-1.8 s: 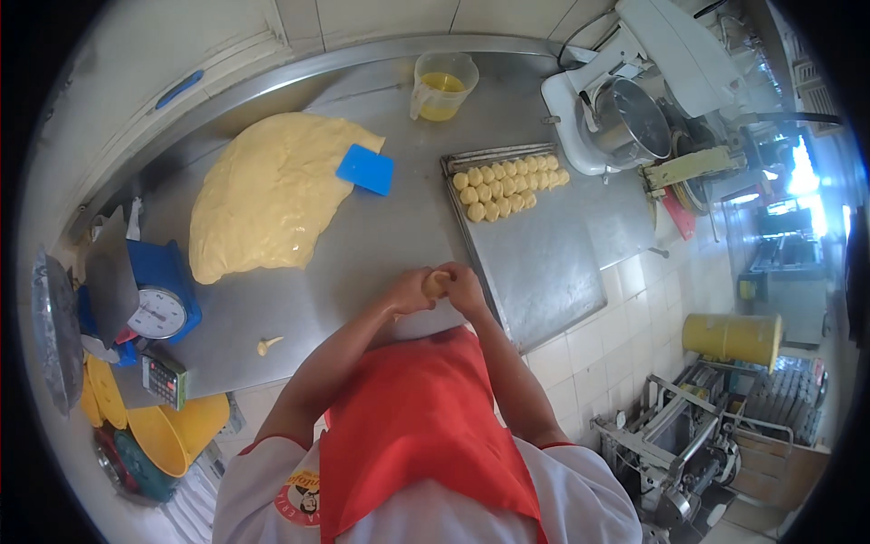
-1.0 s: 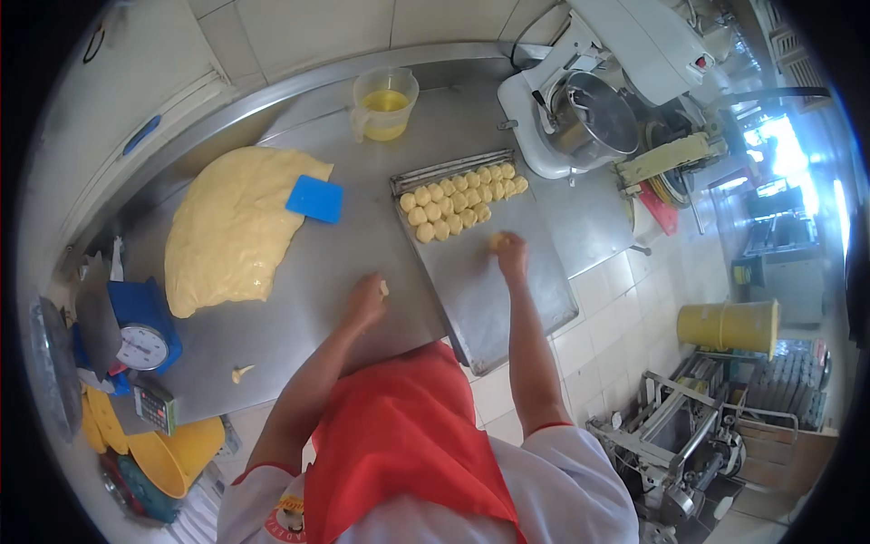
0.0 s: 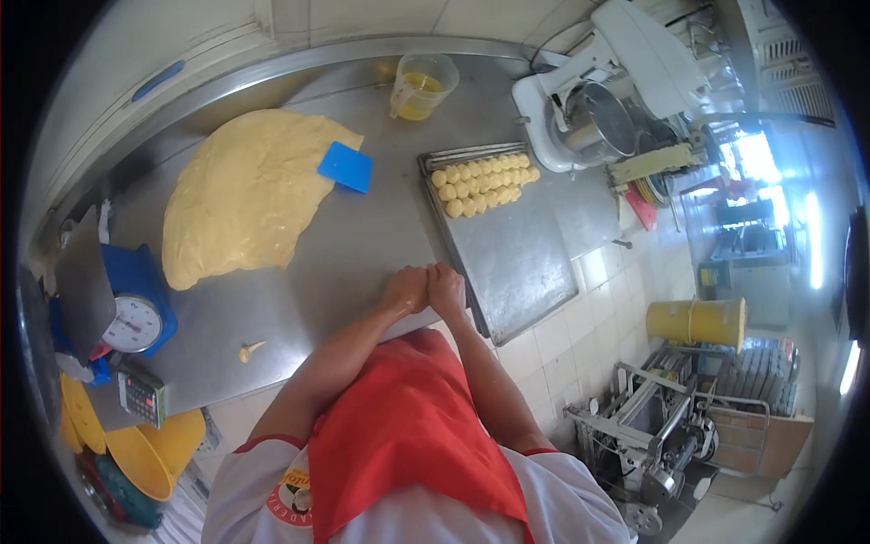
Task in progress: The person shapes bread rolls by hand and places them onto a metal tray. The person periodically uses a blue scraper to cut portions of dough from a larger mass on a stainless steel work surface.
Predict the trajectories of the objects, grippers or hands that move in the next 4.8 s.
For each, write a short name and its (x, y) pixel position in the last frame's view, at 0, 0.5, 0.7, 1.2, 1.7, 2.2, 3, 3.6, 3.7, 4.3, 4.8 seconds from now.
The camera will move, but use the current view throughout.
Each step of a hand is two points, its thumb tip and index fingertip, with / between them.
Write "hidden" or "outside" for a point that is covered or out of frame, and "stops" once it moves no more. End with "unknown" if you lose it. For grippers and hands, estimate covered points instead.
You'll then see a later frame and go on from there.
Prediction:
short lump of dough: (416, 288) (402, 262) (397, 263) (409, 269) (429, 274) (399, 244) (436, 258) (391, 237) (384, 244) (363, 297) (381, 300)
round dough ball: hidden (516, 223) (517, 195) (525, 191) (525, 191) (525, 191) (525, 191) (525, 191) (525, 191) hidden hidden
round dough ball: hidden hidden hidden hidden hidden (529, 216) (538, 189) (538, 189) (538, 189) hidden hidden
round dough ball: hidden hidden hidden hidden hidden hidden hidden (495, 256) (523, 230) (542, 185) (533, 195)
left hand: (426, 288)/(422, 288) (398, 281)/(396, 253) (394, 278)/(391, 245) (407, 283)/(413, 251) (432, 278)/(429, 275) (408, 261)/(396, 236) (435, 271)/(435, 248) (402, 250)/(393, 244) (391, 254)/(382, 240) (374, 305)/(363, 291) (387, 300)/(386, 288)
right hand: (431, 264)/(432, 274) (516, 221)/(511, 213) (513, 192)/(519, 191) (419, 262)/(415, 258) (448, 251)/(452, 258) (525, 213)/(525, 213) (441, 249)/(440, 243) (472, 265)/(460, 265) (513, 234)/(499, 229) (523, 197)/(535, 191) (386, 276)/(388, 273)

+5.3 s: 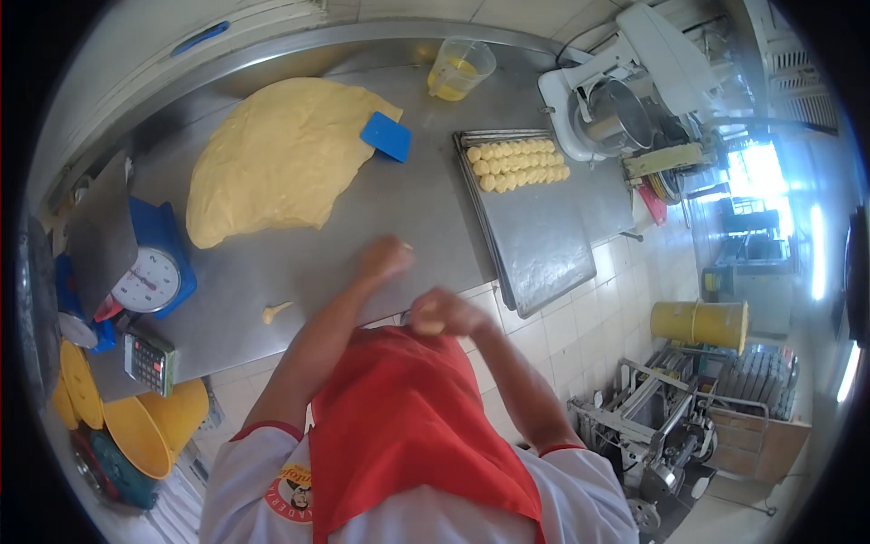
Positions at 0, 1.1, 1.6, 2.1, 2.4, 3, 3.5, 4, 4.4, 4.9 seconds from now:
blue plastic dough scraper: (386, 136) (386, 136) (386, 136) (386, 136) (386, 136) (386, 136) (386, 136) (394, 152) (240, 177) (204, 238)
small dough scrap: (272, 313) (251, 241) hidden hidden hidden hidden hidden hidden hidden hidden
round dough ball: (427, 322) (491, 199) stops
left hand: (404, 255)/(395, 259) (256, 243)/(249, 250) (293, 282)/(283, 274) (330, 259)/(325, 256) (371, 181)/(359, 168) (254, 232)/(222, 237) (295, 288)/(264, 272) (308, 229)/(310, 236) (222, 212)/(201, 227) (235, 236)/(214, 237)
right hand: (416, 306)/(413, 313) (439, 221)/(443, 212) (461, 74)/(464, 62) (462, 64)/(468, 63) (374, 174)/(371, 155) (269, 232)/(259, 204) (324, 242)/(322, 229) (391, 155)/(399, 136) (248, 174)/(243, 167) (214, 238)/(207, 229)

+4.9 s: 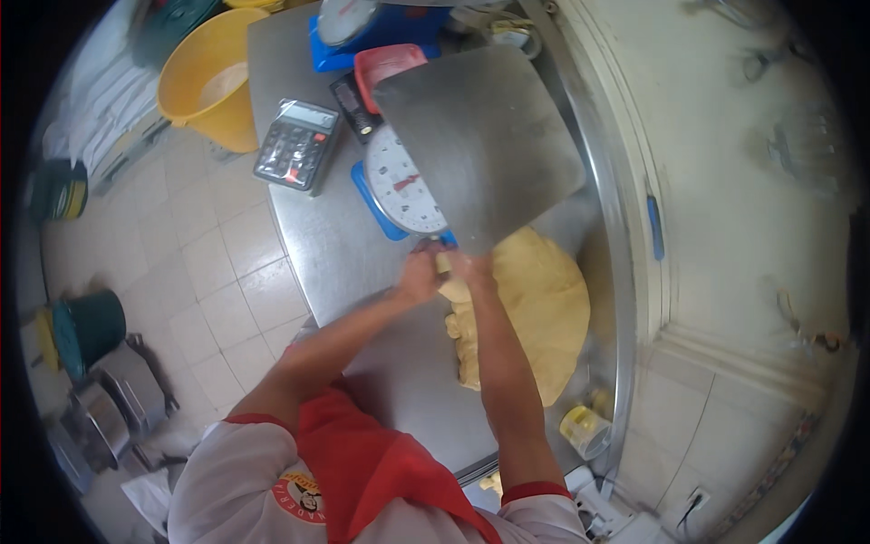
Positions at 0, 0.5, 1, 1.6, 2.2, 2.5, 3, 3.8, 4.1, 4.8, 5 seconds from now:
blue plastic dough scraper: (447, 239) (476, 278) (491, 314) (493, 345) (474, 373) (512, 388) stops
long strip of dough: hidden (433, 288) (430, 309) (428, 332) (417, 337) (419, 353) (424, 382) (393, 389) (391, 387) (393, 382) (398, 377)
left hand: (446, 276)/(446, 249) (467, 294)/(462, 281) (470, 327)/(464, 307) (473, 356)/(466, 346) (447, 386)/(448, 375) (415, 345)/(435, 334) (374, 319)/(394, 311) (405, 421)/(414, 389) (398, 410)/(410, 372) (359, 340)/(382, 315) (362, 350)/(387, 328)
right hand: (444, 246)/(452, 230) (479, 284)/(483, 282) (496, 316)/(500, 314) (495, 348)/(498, 349) (472, 372)/(482, 371) (501, 384)/(530, 383) (447, 448)/(454, 434) (412, 448)/(451, 440) (378, 435)/(428, 420) (338, 392)/(402, 376) (333, 375)/(396, 366)

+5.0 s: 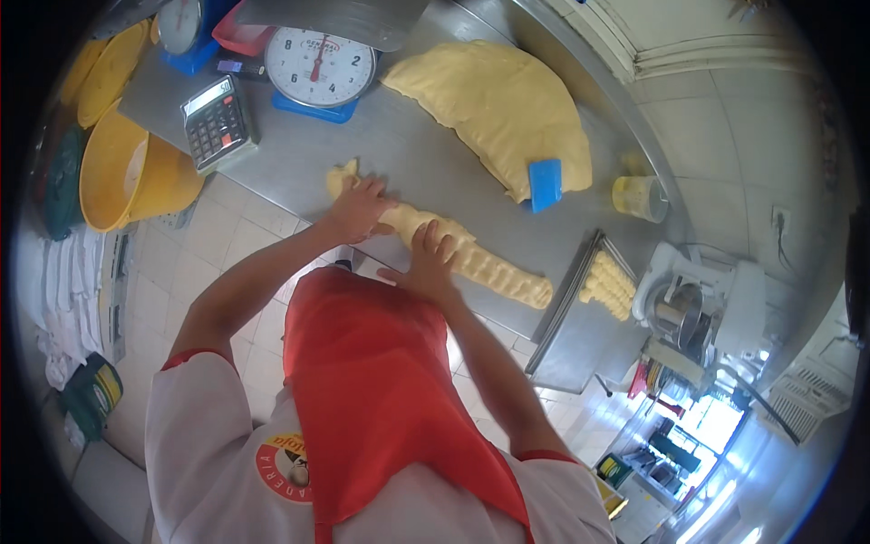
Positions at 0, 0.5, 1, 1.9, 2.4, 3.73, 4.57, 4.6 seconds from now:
long strip of dough: (435, 237) (426, 230) (425, 221) (437, 238) (440, 237) (427, 213) (421, 206) (420, 206)
left hand: (388, 236)/(395, 202) (350, 191)/(336, 179) (349, 157)/(333, 137) (515, 290)/(520, 281) (513, 270)/(502, 258) (438, 229)/(438, 212) (394, 203)/(393, 184) (393, 201)/(391, 182)
right hand: (378, 276)/(427, 229) (338, 260)/(373, 197) (314, 225)/(325, 187) (520, 294)/(530, 281) (510, 273)/(509, 260) (446, 235)/(445, 218) (401, 196)/(399, 184) (398, 196)/(396, 184)

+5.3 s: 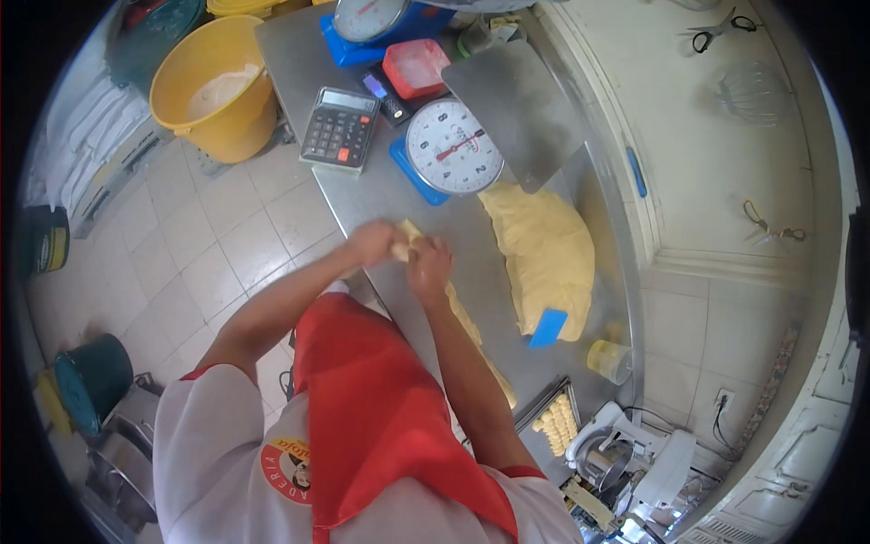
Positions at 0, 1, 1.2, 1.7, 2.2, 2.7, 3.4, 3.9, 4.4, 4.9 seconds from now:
long strip of dough: (455, 307) (442, 310) (444, 322) (465, 333) (484, 340) (469, 372) (471, 363) (453, 325) (479, 371) (458, 348)
round dough ball: hidden hidden hidden hidden hidden hidden hidden (521, 443) (541, 431) (541, 431)
left hand: (396, 257)/(402, 245) (429, 286)/(426, 261) (460, 353)/(475, 325) (438, 333)/(443, 310) (506, 337)/(512, 303) (471, 390)/(465, 372) (496, 436)/(492, 429) (497, 408)/(501, 397) (486, 410)/(509, 401) (484, 418)/(479, 412)
right hand: (409, 252)/(419, 233) (484, 391)/(494, 377) (466, 382)/(488, 379) (494, 388)/(502, 381) (503, 376)/(522, 374) (492, 418)/(505, 410) (518, 434)/(508, 435) (518, 444)/(518, 435) (535, 428)/(534, 434) (507, 420)/(499, 418)

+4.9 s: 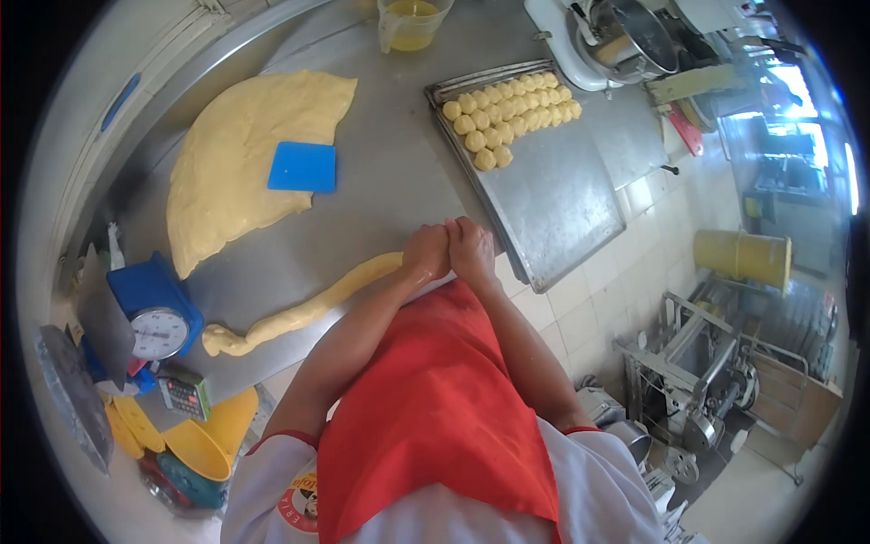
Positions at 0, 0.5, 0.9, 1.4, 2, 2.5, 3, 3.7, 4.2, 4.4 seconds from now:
long strip of dough: (318, 305) (304, 310) (330, 299) (311, 309) (316, 304) (317, 306) (308, 311) (313, 308) (298, 314) (299, 315)
round dough ball: hidden (519, 180) (516, 150) stops
round dough ball: hidden hidden hidden hidden (534, 160) (527, 142) stops
round dough ball: hidden hidden hidden hidden hidden hidden (430, 235) (539, 138) stops
left hand: (449, 244)/(443, 243) (426, 223)/(422, 209) (426, 239)/(422, 197) (436, 243)/(431, 241) (412, 240)/(409, 215) (419, 243)/(413, 205) (414, 249)/(408, 247) (396, 249)/(387, 206) (411, 247)/(404, 248) (403, 248)/(396, 251)
right hand: (452, 222)/(452, 225) (524, 177)/(516, 171) (495, 172)/(507, 164) (432, 221)/(438, 219) (532, 156)/(531, 157) (415, 231)/(413, 224) (418, 245)/(424, 243) (506, 155)/(519, 151) (406, 227)/(413, 230) (400, 233)/(411, 237)

